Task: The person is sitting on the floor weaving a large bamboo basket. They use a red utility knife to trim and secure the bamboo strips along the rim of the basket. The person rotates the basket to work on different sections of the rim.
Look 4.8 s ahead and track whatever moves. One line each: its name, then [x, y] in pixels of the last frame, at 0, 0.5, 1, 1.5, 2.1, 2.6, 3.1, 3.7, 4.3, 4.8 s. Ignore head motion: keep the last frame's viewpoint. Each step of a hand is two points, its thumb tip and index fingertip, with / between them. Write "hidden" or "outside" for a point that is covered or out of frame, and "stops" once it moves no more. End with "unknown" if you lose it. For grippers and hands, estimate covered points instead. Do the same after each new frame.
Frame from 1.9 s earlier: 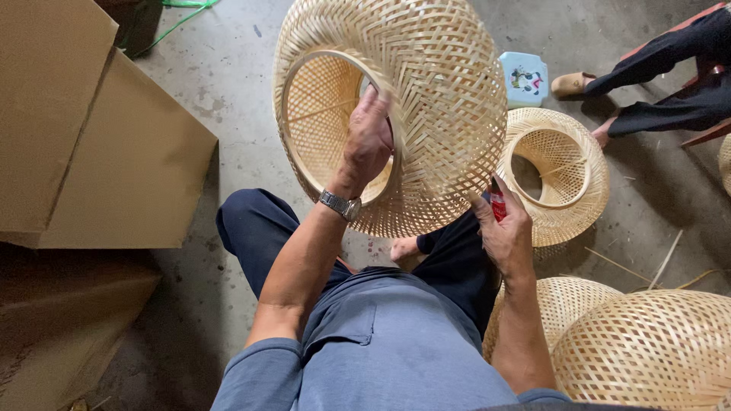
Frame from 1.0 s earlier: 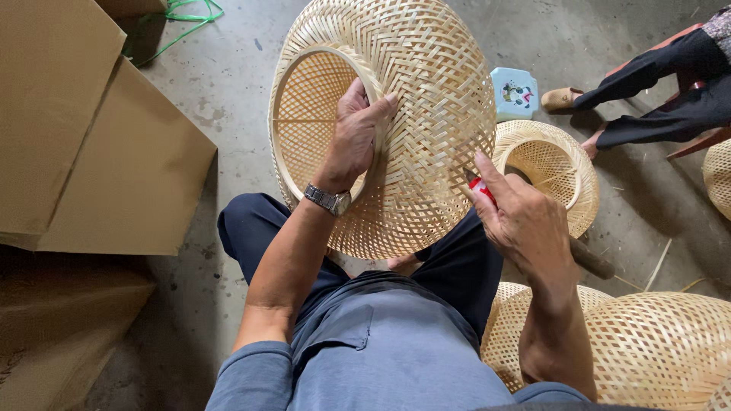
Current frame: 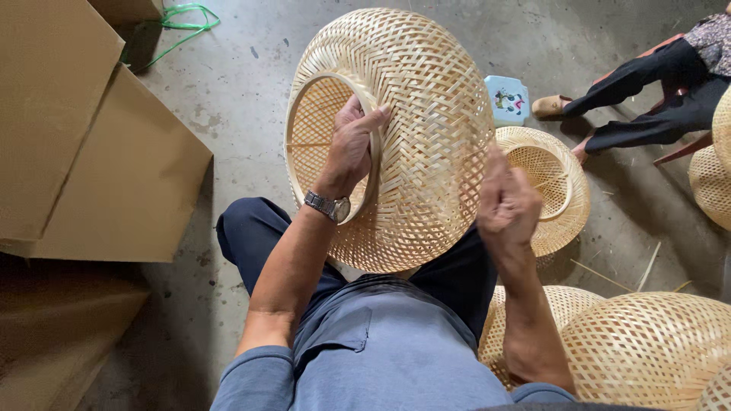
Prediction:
large woven bamboo basket: [389, 139] [387, 143] [390, 145] [383, 136] [376, 130] [387, 134] [387, 134] [380, 120] [363, 117] [328, 117]
red utility knife with long dark handle: hidden hidden [473, 206] [469, 207] hidden hidden hidden [507, 196] [502, 185] hidden
left hand: [385, 107]/[387, 89] [368, 111]/[373, 96] [364, 116]/[373, 96] [369, 117]/[372, 90] [373, 115]/[373, 88] [361, 116]/[366, 89] [352, 116]/[360, 92] [397, 106]/[414, 91] [417, 118]/[404, 71] [398, 115]/[365, 68]
right hand: [489, 174]/[494, 145] [541, 170]/[564, 147] [453, 211]/[475, 158] [450, 212]/[474, 154] [450, 208]/[448, 170] [542, 163]/[550, 140] [487, 178]/[485, 175] [493, 178]/[483, 184] [506, 188]/[496, 174] [494, 181]/[481, 164]

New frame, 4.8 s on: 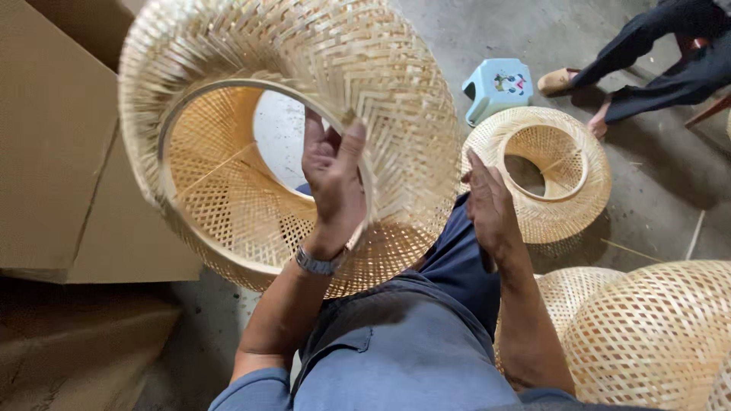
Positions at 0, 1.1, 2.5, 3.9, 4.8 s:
large woven bamboo basket: [292, 137] [316, 137] [317, 140] [321, 142] [324, 141]
red utility knife with long dark handle: hidden [459, 156] [459, 157] [472, 162] [503, 143]
left hand: [360, 124]/[323, 83] [353, 70]/[343, 44] [338, 83]/[322, 52] [351, 89]/[341, 53] [333, 78]/[343, 56]
right hand: [478, 173]/[466, 157] [441, 165]/[458, 106] [450, 165]/[469, 157] [444, 174]/[438, 147] [461, 149]/[467, 119]

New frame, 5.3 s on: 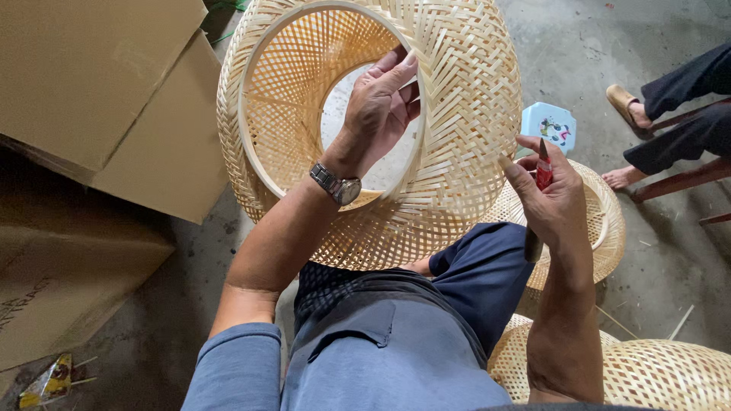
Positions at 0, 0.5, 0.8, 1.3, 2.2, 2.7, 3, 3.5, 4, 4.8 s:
large woven bamboo basket: [368, 120] [365, 121] [364, 119] [365, 114] [360, 93] [362, 77] [370, 80] [375, 97] [375, 98] [356, 92]
red utility knife with long dark handle: [544, 176] [533, 183] [527, 188] [510, 192] [523, 155] [527, 156] [528, 162] [531, 156] [533, 151] [506, 157]
left hand: [409, 57]/[424, 37] [408, 59]/[420, 35] [407, 58]/[417, 32] [419, 142]/[414, 95] [440, 147]/[414, 78] [435, 143]/[416, 77] [430, 148]/[415, 80] [417, 156]/[413, 79] [415, 158]/[409, 80] [411, 160]/[406, 81]
right hand: [506, 166]/[519, 141] [498, 168]/[519, 141] [489, 181]/[531, 140] [468, 190]/[500, 136] [518, 131]/[509, 156] [518, 137]/[504, 136] [520, 145]/[504, 160] [520, 134]/[508, 121] [523, 131]/[505, 125] [524, 135]/[528, 130]

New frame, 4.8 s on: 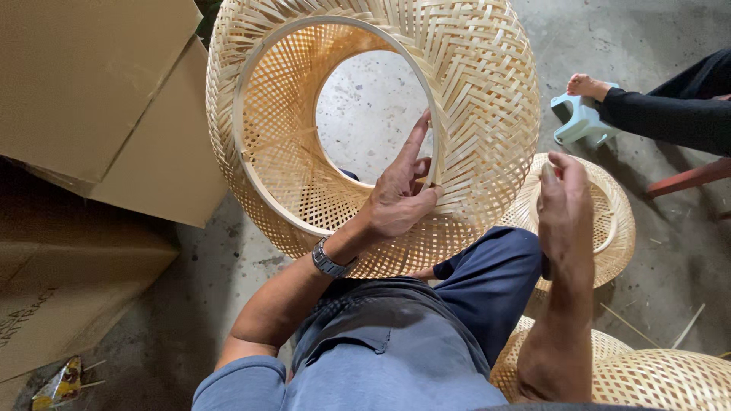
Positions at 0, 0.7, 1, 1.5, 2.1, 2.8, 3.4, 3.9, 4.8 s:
large woven bamboo basket: [372, 123] [364, 122] [361, 120] [361, 120] [360, 120] [359, 119] [356, 115] [353, 117] [345, 116]
red utility knife with long dark handle: [531, 187] [502, 198] [476, 197] [468, 190] [473, 190] [471, 189] [485, 189] [500, 190] [489, 199]
left hand: [432, 192]/[425, 110] [430, 191]/[421, 111] [431, 194]/[422, 114] [430, 196]/[423, 116] [430, 199]/[425, 121] [429, 197]/[422, 120] [436, 199]/[425, 124] [431, 200]/[419, 122] [434, 195]/[412, 118]
right hand: [549, 163]/[550, 153] [488, 204]/[500, 181] [470, 209]/[486, 181] [465, 205]/[475, 185] [468, 200]/[480, 198] [469, 205]/[484, 188] [456, 186]/[470, 179] [476, 180]/[485, 165] [477, 211]/[501, 160]

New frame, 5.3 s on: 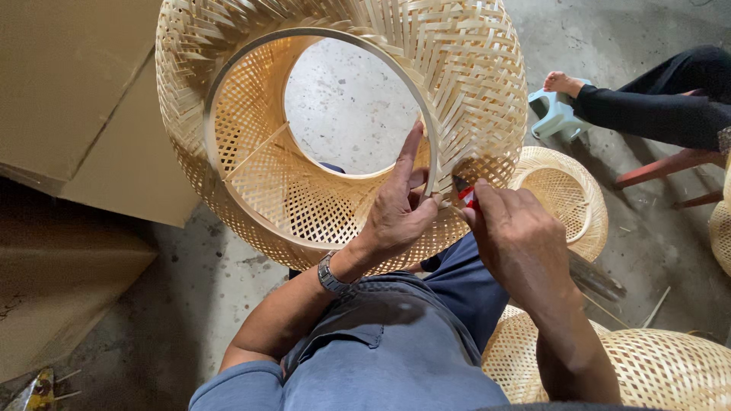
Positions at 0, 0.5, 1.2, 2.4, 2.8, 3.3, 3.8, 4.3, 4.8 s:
large woven bamboo basket: [342, 120] [341, 121] [345, 120] [340, 117] [326, 118] [319, 118] [337, 119] [335, 117] [346, 116]
red utility knife with long dark handle: [469, 199] [468, 198] [467, 196] [464, 187] [449, 185] [440, 177] [455, 189] [468, 191] [538, 201]
left hand: [434, 198]/[410, 123] [433, 199]/[410, 125] [433, 199]/[412, 125] [436, 194]/[408, 122] [434, 188]/[400, 114] [420, 181]/[399, 116] [428, 192]/[407, 122] [427, 196]/[408, 125] [413, 172]/[397, 108]
right hand: [463, 212]/[480, 184] [466, 214]/[480, 182] [463, 213]/[478, 183] [460, 203]/[466, 184] [452, 200]/[457, 173] [451, 216]/[454, 166] [460, 212]/[463, 175] [472, 206]/[476, 192] [502, 184]/[536, 155]

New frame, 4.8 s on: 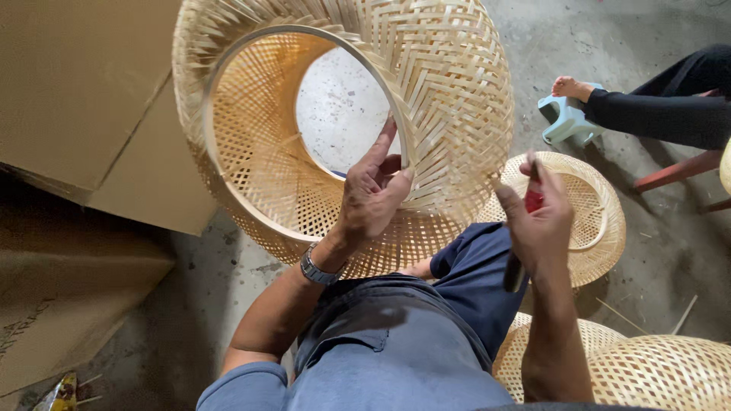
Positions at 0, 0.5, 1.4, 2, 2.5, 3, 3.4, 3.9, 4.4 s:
large woven bamboo basket: [344, 123] [413, 113] [442, 128] [459, 141] stops
red utility knife with long dark handle: [533, 199] [554, 196] [594, 168] [601, 206] [576, 197] [547, 180] [545, 177] [542, 178] [536, 173]
left hand: [408, 173]/[392, 114] [459, 109]/[448, 60] [463, 145]/[472, 117] [506, 175]/[516, 153] [514, 178]/[519, 170] [517, 181]/[518, 177] stops
right hand: [497, 184]/[530, 154] [526, 180]/[550, 149] [572, 147]/[576, 129] [598, 189]/[604, 178] [565, 199]/[583, 174] [540, 188]/[556, 163] [538, 189]/[557, 179] [535, 186]/[549, 172] [535, 179]/[540, 171]

